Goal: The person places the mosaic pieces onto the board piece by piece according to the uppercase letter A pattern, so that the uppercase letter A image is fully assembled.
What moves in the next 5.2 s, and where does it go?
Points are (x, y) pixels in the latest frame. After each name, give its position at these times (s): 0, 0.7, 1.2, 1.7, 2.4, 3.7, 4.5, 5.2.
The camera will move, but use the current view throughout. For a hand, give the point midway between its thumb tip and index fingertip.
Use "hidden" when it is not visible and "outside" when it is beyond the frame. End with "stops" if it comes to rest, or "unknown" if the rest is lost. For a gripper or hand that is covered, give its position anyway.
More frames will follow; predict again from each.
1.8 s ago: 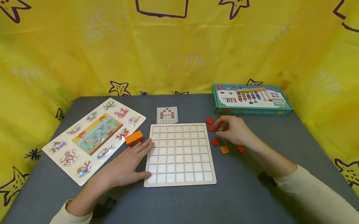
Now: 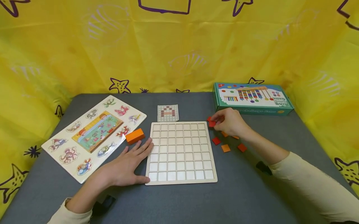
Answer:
red square mosaic tile: (212, 124) (200, 122) (187, 124) (180, 126) stops
right hand: (212, 125) (198, 124) (186, 126) (179, 128) (177, 128) (189, 126) (213, 137) (216, 142)

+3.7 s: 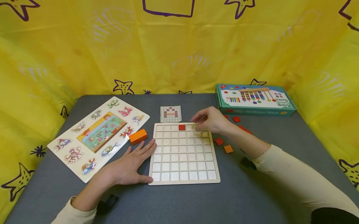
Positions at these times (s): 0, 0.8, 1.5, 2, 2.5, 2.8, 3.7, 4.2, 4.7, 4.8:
red square mosaic tile: (219, 142) (219, 142) (219, 141) (218, 141) (218, 139) (216, 136) (191, 137) (180, 135) (175, 134) (175, 134)
right hand: (192, 126) (216, 138) (219, 143) (218, 143) (217, 141) (215, 138) (190, 139) (179, 137) (174, 136) (174, 136)

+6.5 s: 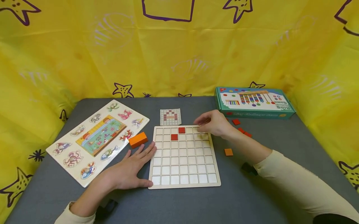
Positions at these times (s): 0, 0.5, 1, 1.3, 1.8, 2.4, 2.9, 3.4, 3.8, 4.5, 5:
red square mosaic tile: (212, 123) (212, 123) (213, 123) (213, 123) (214, 123) (213, 122) (209, 124) (203, 127) (199, 130) (192, 134) (190, 135)
right hand: (195, 127) (210, 124) (212, 124) (212, 125) (214, 124) (213, 123) (209, 125) (202, 129) (198, 132) (191, 137) (190, 137)

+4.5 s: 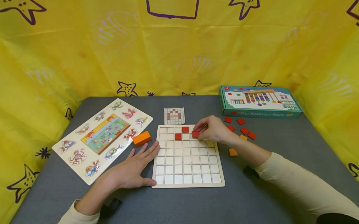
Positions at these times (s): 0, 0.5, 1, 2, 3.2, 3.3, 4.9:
right hand: (195, 136) (194, 137) (193, 138) (193, 138) (197, 132) (197, 132) (217, 125)

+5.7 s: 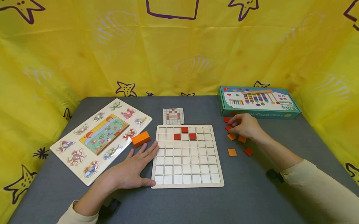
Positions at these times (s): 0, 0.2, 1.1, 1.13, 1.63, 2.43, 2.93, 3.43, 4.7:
red square mosaic tile: (229, 128) (229, 128) (228, 128) (227, 128) (220, 130) (208, 137) (202, 142) stops
right hand: (228, 129) (227, 130) (227, 129) (226, 129) (219, 132) (207, 140) (202, 144) (202, 145) (202, 141)

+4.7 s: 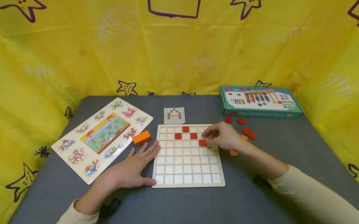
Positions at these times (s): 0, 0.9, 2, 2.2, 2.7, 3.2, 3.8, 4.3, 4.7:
red square mosaic tile: (250, 151) (250, 151) (250, 151) (250, 151) (250, 151) (249, 150) (245, 148) (237, 146) (226, 143)
right hand: (203, 141) (222, 138) (249, 154) (250, 155) (250, 154) (250, 153) (245, 151) (237, 148) (226, 145)

